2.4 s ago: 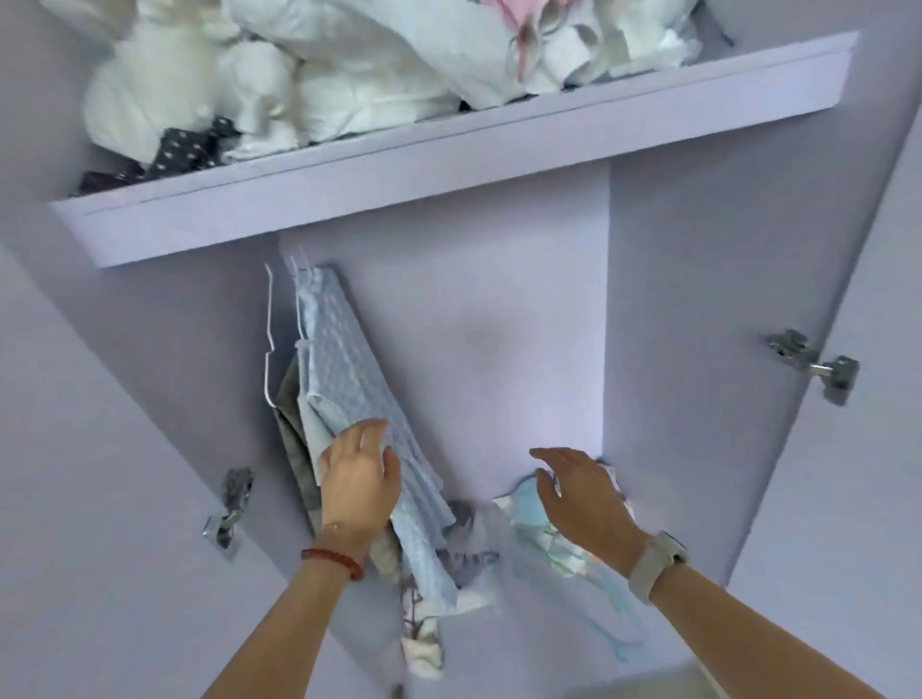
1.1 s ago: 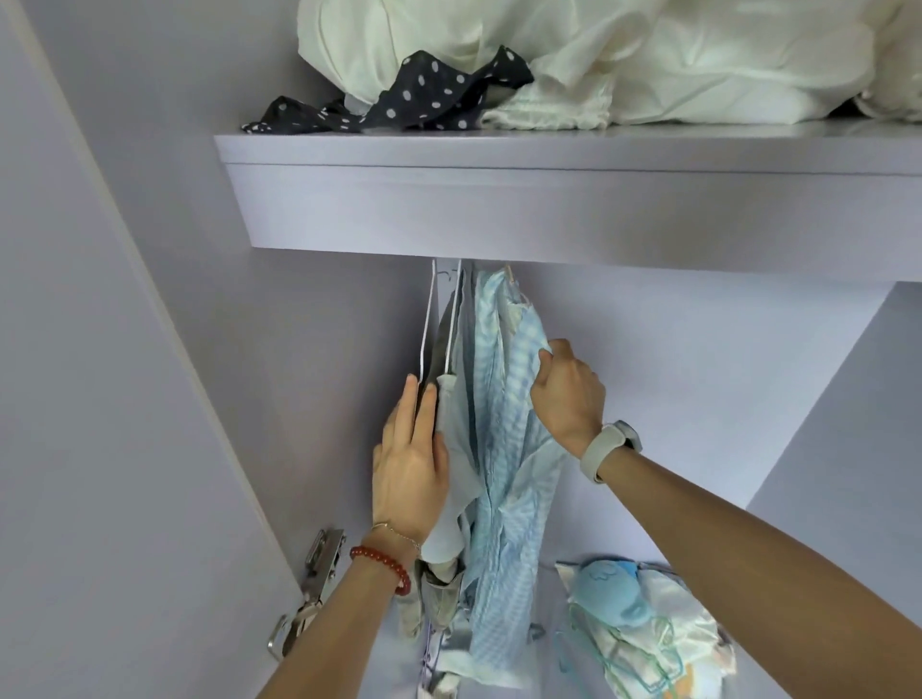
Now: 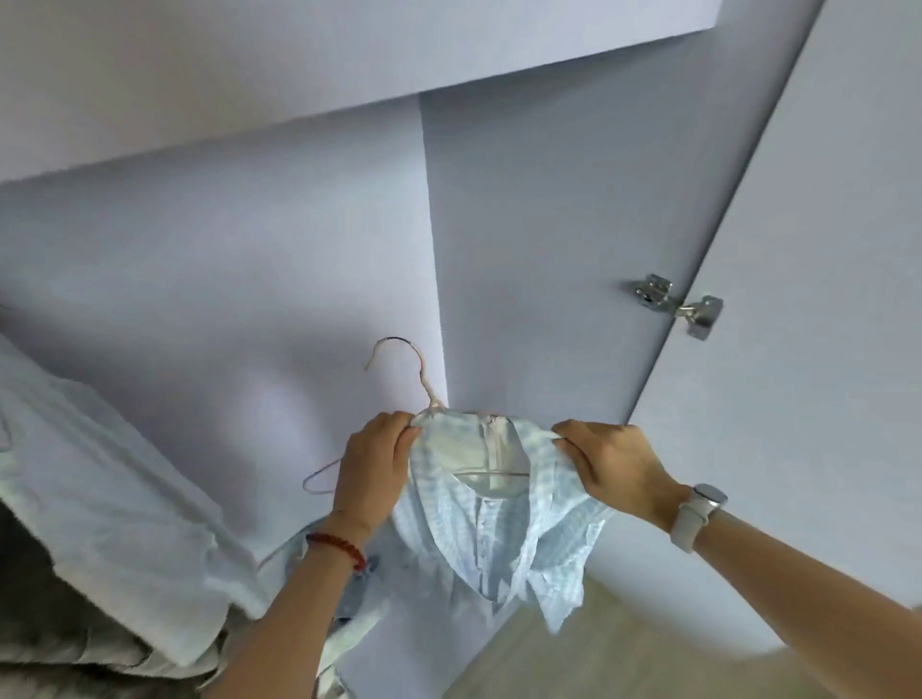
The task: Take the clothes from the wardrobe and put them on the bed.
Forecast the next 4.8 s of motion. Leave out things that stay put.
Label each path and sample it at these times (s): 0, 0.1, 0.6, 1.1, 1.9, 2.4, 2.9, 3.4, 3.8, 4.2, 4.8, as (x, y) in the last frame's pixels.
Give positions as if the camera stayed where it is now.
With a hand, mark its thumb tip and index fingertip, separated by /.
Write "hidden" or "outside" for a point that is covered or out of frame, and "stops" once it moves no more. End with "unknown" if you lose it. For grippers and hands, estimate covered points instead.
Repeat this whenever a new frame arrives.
light blue gingham dress on hanger: (490, 530) (543, 551) outside outside outside outside outside outside stops
left hand: (414, 423)/(413, 432) (476, 445)/(472, 450) outside outside outside outside outside outside outside (815, 677)/(763, 641) outside
right hand: (559, 430)/(551, 433) (615, 461)/(604, 458) outside outside outside outside outside outside outside outside/(887, 675) (445, 577)/(414, 563)

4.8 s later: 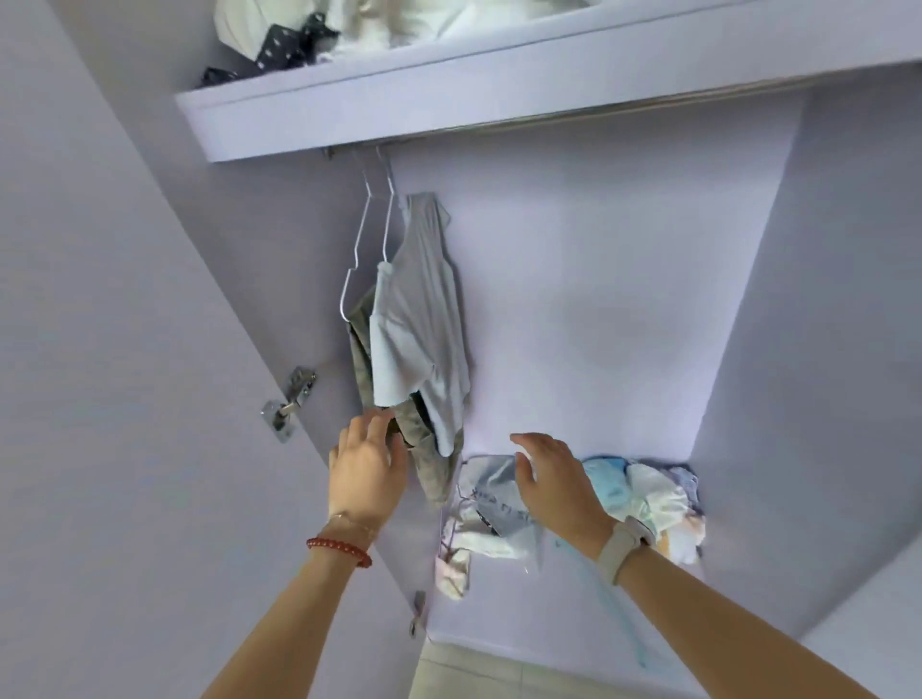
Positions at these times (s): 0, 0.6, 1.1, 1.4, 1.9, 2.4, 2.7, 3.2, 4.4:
grey dog-print T-shirt on hanger: (421, 324) (432, 389) (487, 374) (485, 350) (558, 494) outside outside outside outside
olive camouflage garment on hanger: (403, 418) (403, 418) (424, 360) (425, 351) (438, 441) stops
left hand: (392, 439)/(390, 416) (344, 296)/(341, 283) (355, 300)/(355, 289) (357, 301)/(357, 288) (449, 348)/(453, 327) (650, 576)/(652, 582) outside outside unknown
right hand: (522, 454)/(513, 437) (380, 275)/(401, 268) (426, 253)/(432, 257) (443, 242)/(440, 233) (552, 372)/(554, 384) outside outside unknown

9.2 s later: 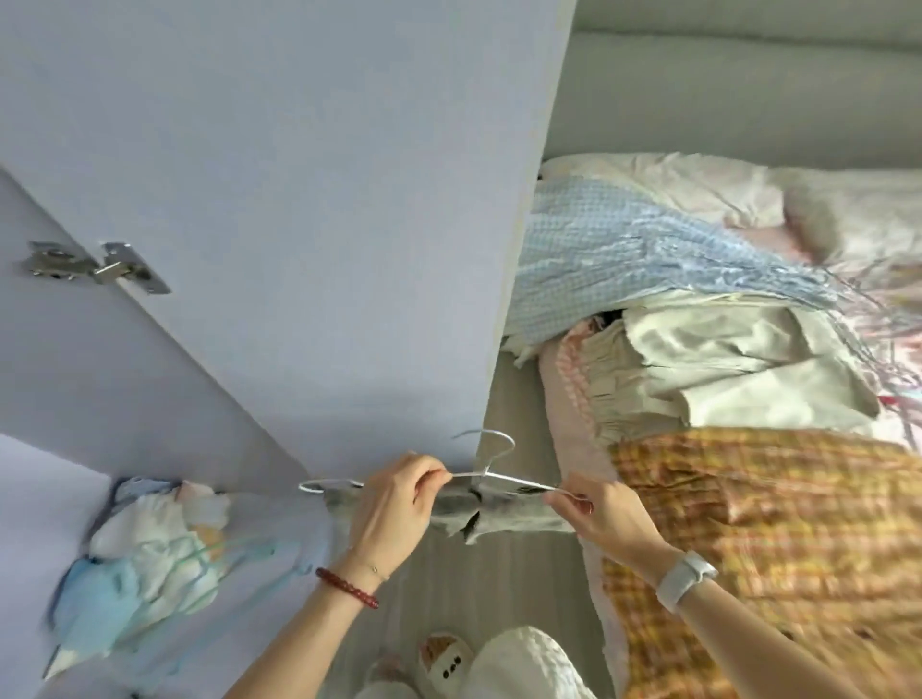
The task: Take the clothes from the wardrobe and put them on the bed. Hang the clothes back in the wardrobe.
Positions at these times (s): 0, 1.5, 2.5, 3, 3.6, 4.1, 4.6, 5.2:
olive camouflage garment on hanger: (483, 512) (654, 460) (751, 348) (687, 382) (695, 368) (708, 367) stops
left hand: (443, 468)/(442, 483) (691, 292)/(679, 304) outside (831, 389)/(825, 366) (852, 377)/(853, 361) (801, 469)/(805, 460) outside outside
right hand: (547, 494)/(570, 507) (771, 360)/(759, 366) outside outside outside (882, 587)/(894, 579) outside outside

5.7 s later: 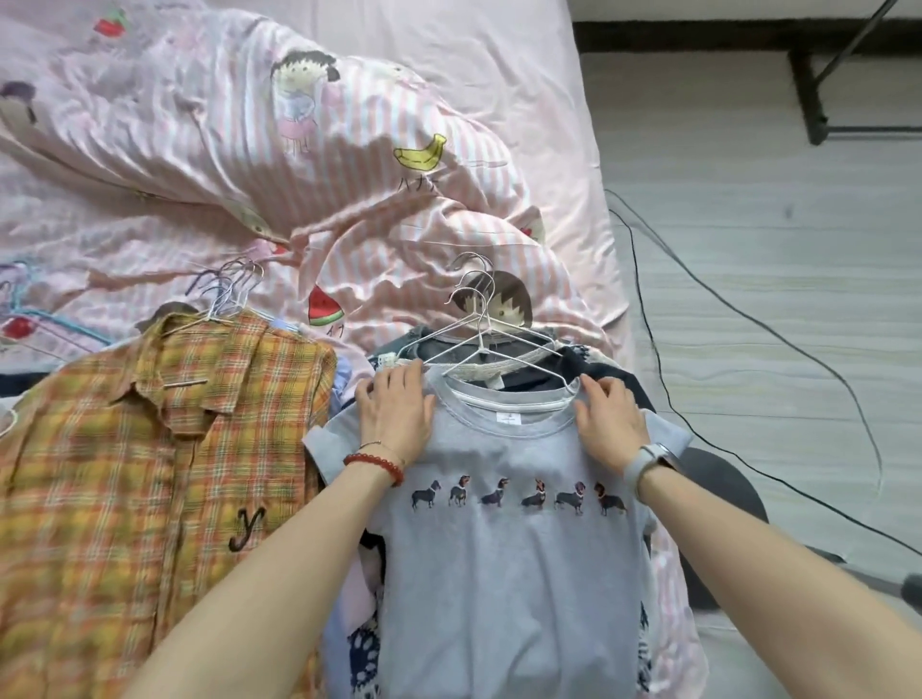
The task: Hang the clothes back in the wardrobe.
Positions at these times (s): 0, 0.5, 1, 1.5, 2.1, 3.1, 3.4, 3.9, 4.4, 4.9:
grey dog-print T-shirt on hanger: (511, 548) (517, 572) outside outside hidden hidden hidden hidden hidden hidden
left hand: (431, 388)/(419, 358) (425, 443)/(428, 442) outside unknown
right hand: (579, 399)/(585, 374) (569, 416)/(573, 384) (369, 591)/(380, 546) outside unknown

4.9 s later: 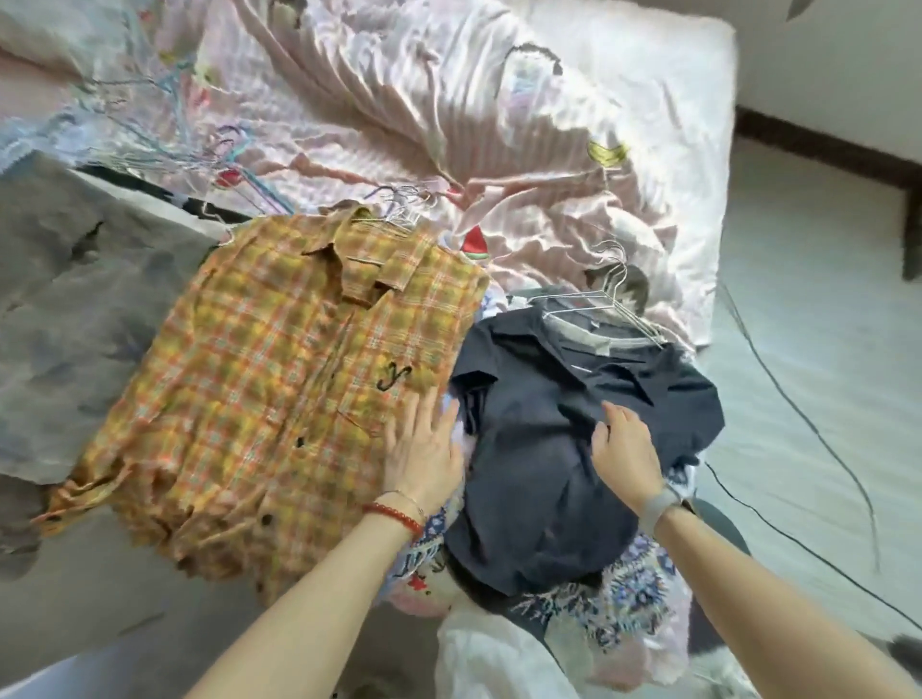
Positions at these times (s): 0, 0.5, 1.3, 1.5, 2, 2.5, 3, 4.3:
black collared top on hanger: (562, 447) (564, 449) (615, 450) (605, 468) (239, 626) outside hidden hidden
left hand: (453, 430)/(449, 385) (472, 410)/(460, 376) (560, 323)/(552, 292) (528, 348)/(521, 347) outside unknown
right hand: (602, 424)/(607, 402) (647, 353)/(655, 332) (730, 325)/(722, 338) (697, 307)/(690, 319) (212, 438)/(235, 417) outside unknown

